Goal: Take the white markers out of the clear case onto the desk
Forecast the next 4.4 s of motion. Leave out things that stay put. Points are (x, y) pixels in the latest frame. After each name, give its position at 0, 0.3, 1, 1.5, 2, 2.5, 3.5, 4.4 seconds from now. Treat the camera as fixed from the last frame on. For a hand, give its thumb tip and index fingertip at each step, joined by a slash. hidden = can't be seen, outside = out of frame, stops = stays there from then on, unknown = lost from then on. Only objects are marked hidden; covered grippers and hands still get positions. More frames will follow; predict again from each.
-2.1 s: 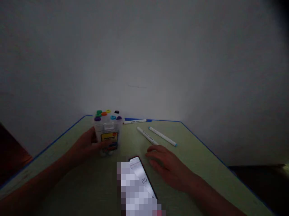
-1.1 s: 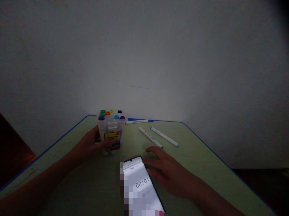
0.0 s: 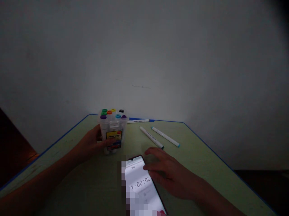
right hand: (149, 173)/(143, 175) (154, 164)/(147, 162) (150, 176)/(141, 172) (154, 164)/(147, 160) (150, 176)/(141, 173) (154, 166)/(145, 164) (153, 168)/(144, 167) (155, 165)/(146, 164)

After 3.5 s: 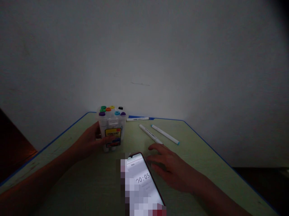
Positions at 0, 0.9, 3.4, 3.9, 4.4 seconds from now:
clear plastic marker case: (112, 129) (113, 129) (111, 135) (127, 127) (142, 121)
bunch of white markers: (112, 122) (113, 122) (111, 130) (129, 127) (149, 127)
right hand: (152, 166)/(143, 164) (154, 162)/(146, 162) (101, 112)/(107, 119) (138, 116)/(132, 121) (155, 122)/(150, 123)

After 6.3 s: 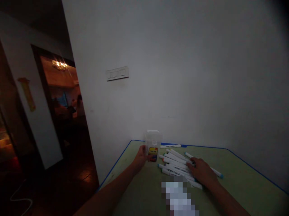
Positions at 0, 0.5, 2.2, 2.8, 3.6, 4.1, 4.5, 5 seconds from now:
clear plastic marker case: (153, 148) (158, 150) hidden (155, 152) stops
bunch of white markers: (177, 166) (182, 166) (182, 165) (181, 166) (182, 165) stops
white marker with light blue ends: (209, 168) (209, 168) (196, 159) (196, 156) (196, 156) (196, 156) (208, 152) (203, 160)
left hand: (156, 155)/(150, 148) (158, 166)/(151, 150) unknown
right hand: (188, 162)/(190, 161) (188, 161)/(188, 158) (204, 166)/(207, 164) (188, 168)/(189, 164) (190, 173)/(190, 167) (189, 181)/(190, 176) (207, 162)/(207, 157) (212, 167)/(215, 165)

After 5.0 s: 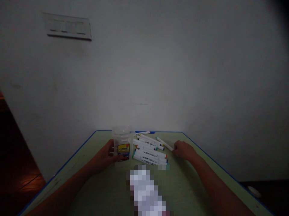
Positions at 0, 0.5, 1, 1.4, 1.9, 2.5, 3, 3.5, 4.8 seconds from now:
right hand: (171, 149)/(173, 147) (152, 164)/(152, 150) (152, 157)/(155, 153) (154, 155)/(153, 150) (155, 156)/(157, 156) (159, 158)/(162, 157) stops

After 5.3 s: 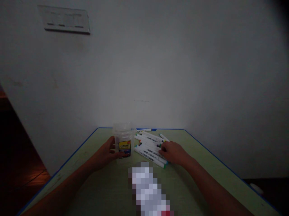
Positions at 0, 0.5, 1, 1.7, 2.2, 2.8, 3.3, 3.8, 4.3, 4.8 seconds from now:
right hand: (159, 153)/(163, 153) (159, 152)/(163, 153) (159, 152)/(163, 153) (159, 152)/(163, 153) (159, 152)/(163, 153) (159, 152)/(163, 153) (158, 151)/(162, 153) outside/(132, 172) (147, 171)/(144, 153) (138, 178)/(130, 169)

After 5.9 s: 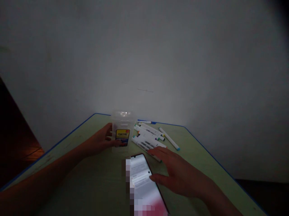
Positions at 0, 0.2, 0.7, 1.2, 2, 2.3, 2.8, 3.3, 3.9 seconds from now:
right hand: (152, 178)/(146, 153) (153, 182)/(150, 156) (156, 200)/(158, 182) (158, 202)/(155, 182) (160, 201)/(151, 175) (160, 202)/(151, 175) (161, 202)/(151, 177) (158, 202)/(151, 175) (160, 201)/(151, 174)

